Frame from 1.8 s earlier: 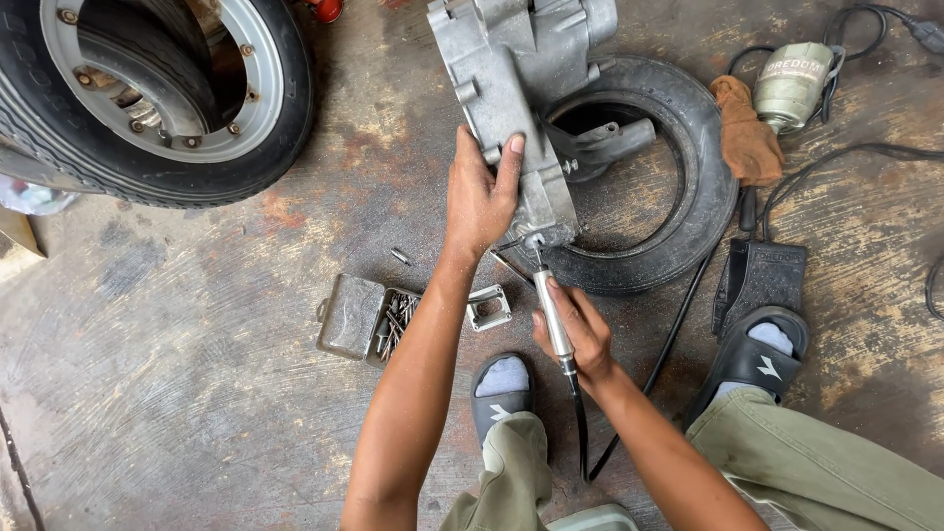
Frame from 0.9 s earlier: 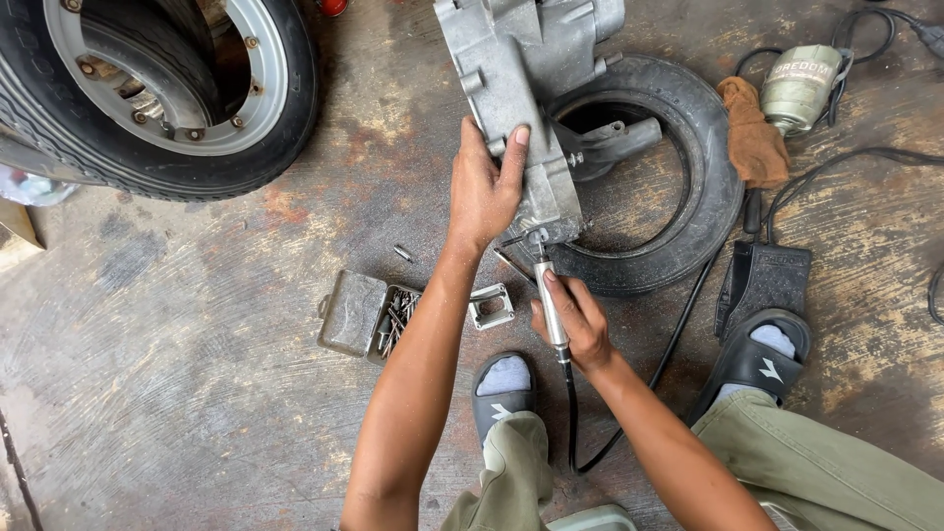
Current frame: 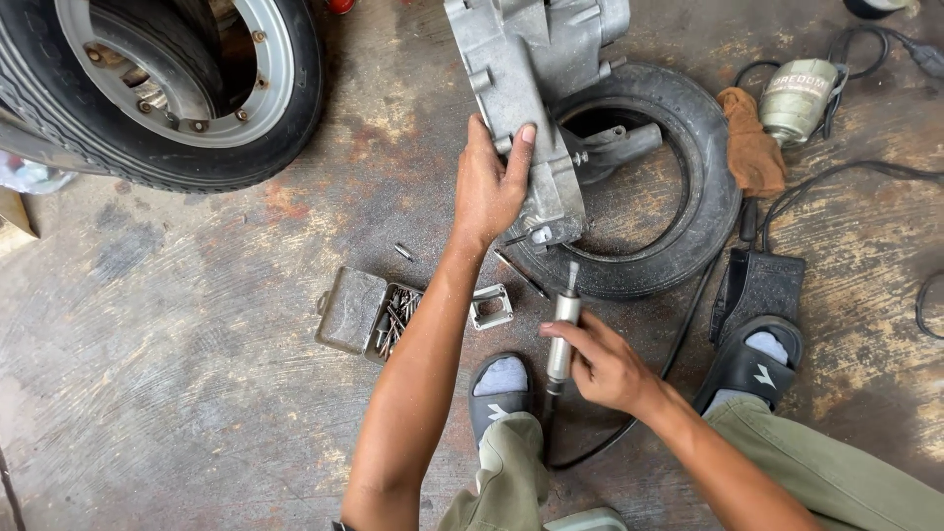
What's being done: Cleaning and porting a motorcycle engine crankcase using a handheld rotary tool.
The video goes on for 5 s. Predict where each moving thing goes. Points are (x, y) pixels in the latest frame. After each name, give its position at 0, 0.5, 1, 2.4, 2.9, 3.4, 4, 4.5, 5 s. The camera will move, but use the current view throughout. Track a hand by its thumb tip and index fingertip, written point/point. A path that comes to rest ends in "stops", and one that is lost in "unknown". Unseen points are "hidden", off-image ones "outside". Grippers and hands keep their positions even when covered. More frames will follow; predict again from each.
silver rotary tool handpiece with flexible shaft: (562, 336) (575, 312) (573, 297) (572, 296) (565, 300) stops
right hand: (566, 350)/(545, 326) (567, 319)/(580, 280) (565, 303)/(574, 287) (563, 301)/(570, 286) (559, 305)/(565, 294) (550, 301)/(562, 290) stops

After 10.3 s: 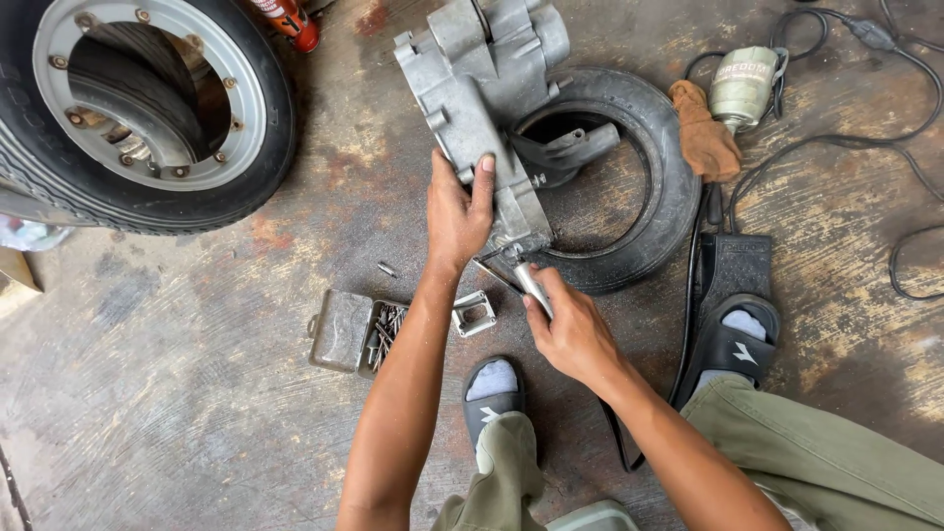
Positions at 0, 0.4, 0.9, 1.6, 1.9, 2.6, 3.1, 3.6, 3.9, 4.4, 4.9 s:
left hand: (492, 161)/(468, 163) (498, 168)/(472, 168) (506, 172)/(478, 171) stops
right hand: (531, 302)/(530, 286) (535, 303)/(533, 286) (537, 303)/(537, 281) (538, 296)/(534, 273) (541, 293)/(535, 271) (545, 321)/(542, 290) (537, 299)/(532, 272) stops

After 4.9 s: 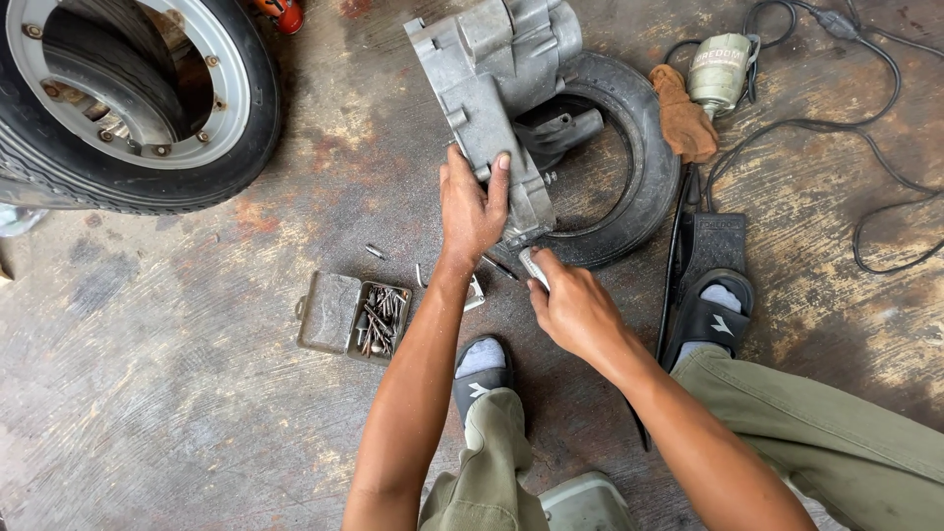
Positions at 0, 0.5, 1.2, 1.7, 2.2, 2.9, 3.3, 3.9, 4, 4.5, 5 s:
grey aluminium engine crankcase: (496, 117) (497, 117) (490, 116) (490, 118) (489, 118) (486, 115) (485, 113) (485, 115) (486, 114) (485, 116) (479, 106)
silver rotary tool handpiece with flexible shaft: (538, 273) (538, 275) (534, 281) (531, 283) (532, 280) (524, 289) (522, 289) (522, 294) (523, 293) (533, 306) (534, 300)
left hand: (506, 163)/(477, 159) (507, 164)/(478, 163) (501, 161)/(470, 157) (497, 162)/(471, 160) (498, 164)/(470, 161) (499, 160)/(469, 162) (497, 158)/(468, 159) (495, 159)/(467, 158) (496, 160)/(467, 159) (497, 159)/(467, 159) (488, 151)/(461, 153)
right hand: (537, 286)/(531, 264) (535, 286)/(528, 263) (531, 291)/(526, 268) (529, 292)/(525, 272) (528, 289)/(525, 268) (516, 298)/(520, 279) (512, 297)/(518, 279) (512, 299)/(518, 280) (511, 298)/(518, 280) (524, 311)/(531, 295) (525, 304)/(537, 273)

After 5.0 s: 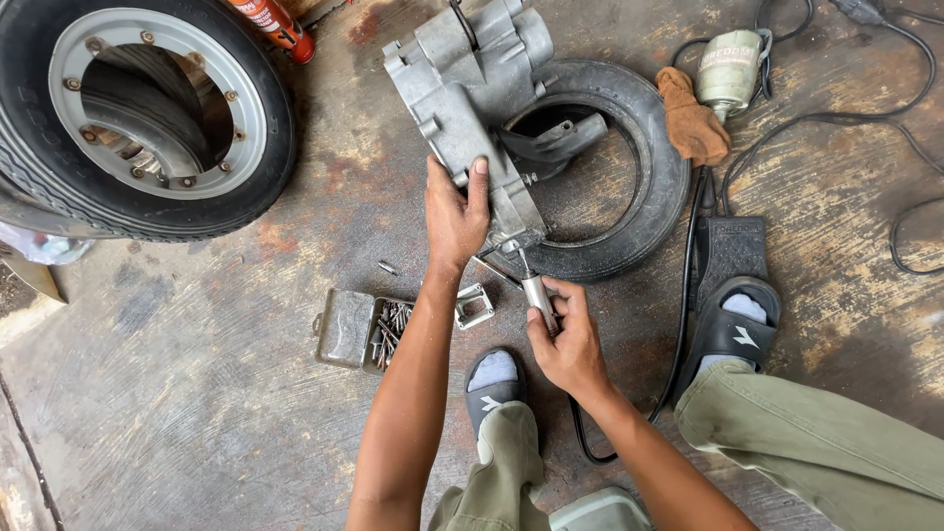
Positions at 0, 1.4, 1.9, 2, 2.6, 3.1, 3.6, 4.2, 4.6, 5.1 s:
grey aluminium engine crankcase: (475, 119) (456, 108) (447, 112) (446, 114) (475, 118) (494, 95) (520, 135) (509, 137) (516, 140) (522, 138)
silver rotary tool handpiece with flexible shaft: (541, 308) (562, 265) (550, 255) (550, 251) (559, 258) (652, 211) (642, 173) (630, 186) (633, 182) (633, 177)
left hand: (486, 163)/(462, 166) (458, 142)/(439, 145) (444, 145)/(429, 145) (446, 149)/(429, 148) (478, 150)/(458, 156) (445, 123)/(438, 114) (470, 158)/(475, 163) (458, 157)/(468, 169) (510, 176)/(450, 135) (556, 237)/(552, 204)
right hand: (533, 313)/(544, 281) (548, 264)/(559, 248) (533, 250)/(540, 248) (532, 242)/(536, 243) (548, 241)/(540, 254) (602, 195)/(630, 206) (593, 171)/(627, 177) (582, 179)/(615, 190) (586, 177)/(620, 185) (586, 174)/(618, 178)

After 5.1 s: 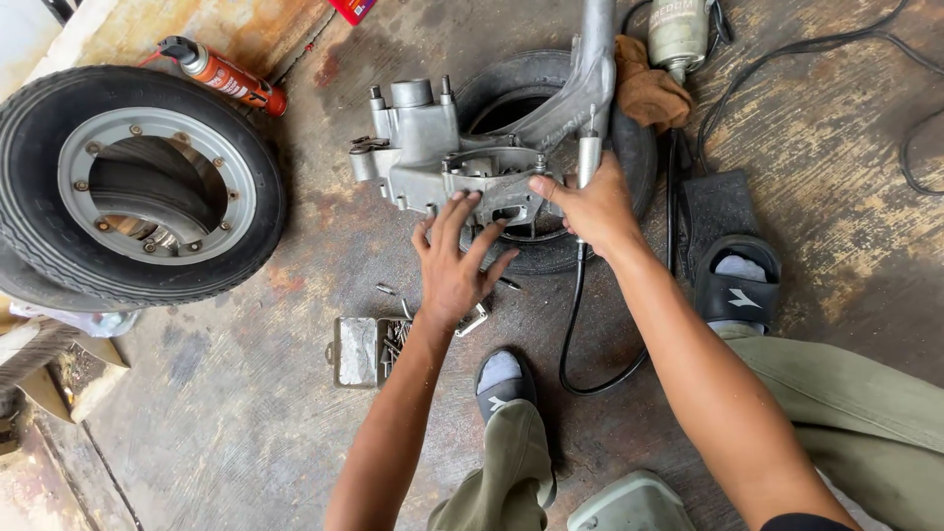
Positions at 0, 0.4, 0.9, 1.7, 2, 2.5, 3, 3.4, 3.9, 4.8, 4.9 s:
silver rotary tool handpiece with flexible shaft: (588, 170) (587, 168) (591, 170) (577, 221) (600, 217) (584, 220) (593, 222) (572, 304) (573, 301) (557, 342) (557, 342)
L-shaped metal hex key: (406, 310) (406, 310) (406, 310) (406, 310) (406, 310) (406, 310) (406, 310) (406, 310) (416, 322) (441, 313) (446, 305)
left hand: (519, 248)/(503, 219) (515, 262)/(526, 233) (520, 231)/(456, 169) (502, 241)/(461, 169) (484, 251)/(461, 167) (505, 236)/(455, 164) (500, 241)/(447, 167) (421, 282)/(409, 266) (414, 330)/(407, 308) (498, 337)/(474, 288) (503, 334)/(480, 280)
right hand: (538, 178)/(576, 173) (536, 175)/(578, 171) (544, 169)/(585, 164) (575, 237)/(581, 198) (591, 240)/(602, 196) (576, 238)/(584, 201) (580, 236)/(597, 206) (555, 299)/(585, 294) (561, 303)/(591, 294) (484, 312)/(477, 306) (496, 304)/(487, 300)

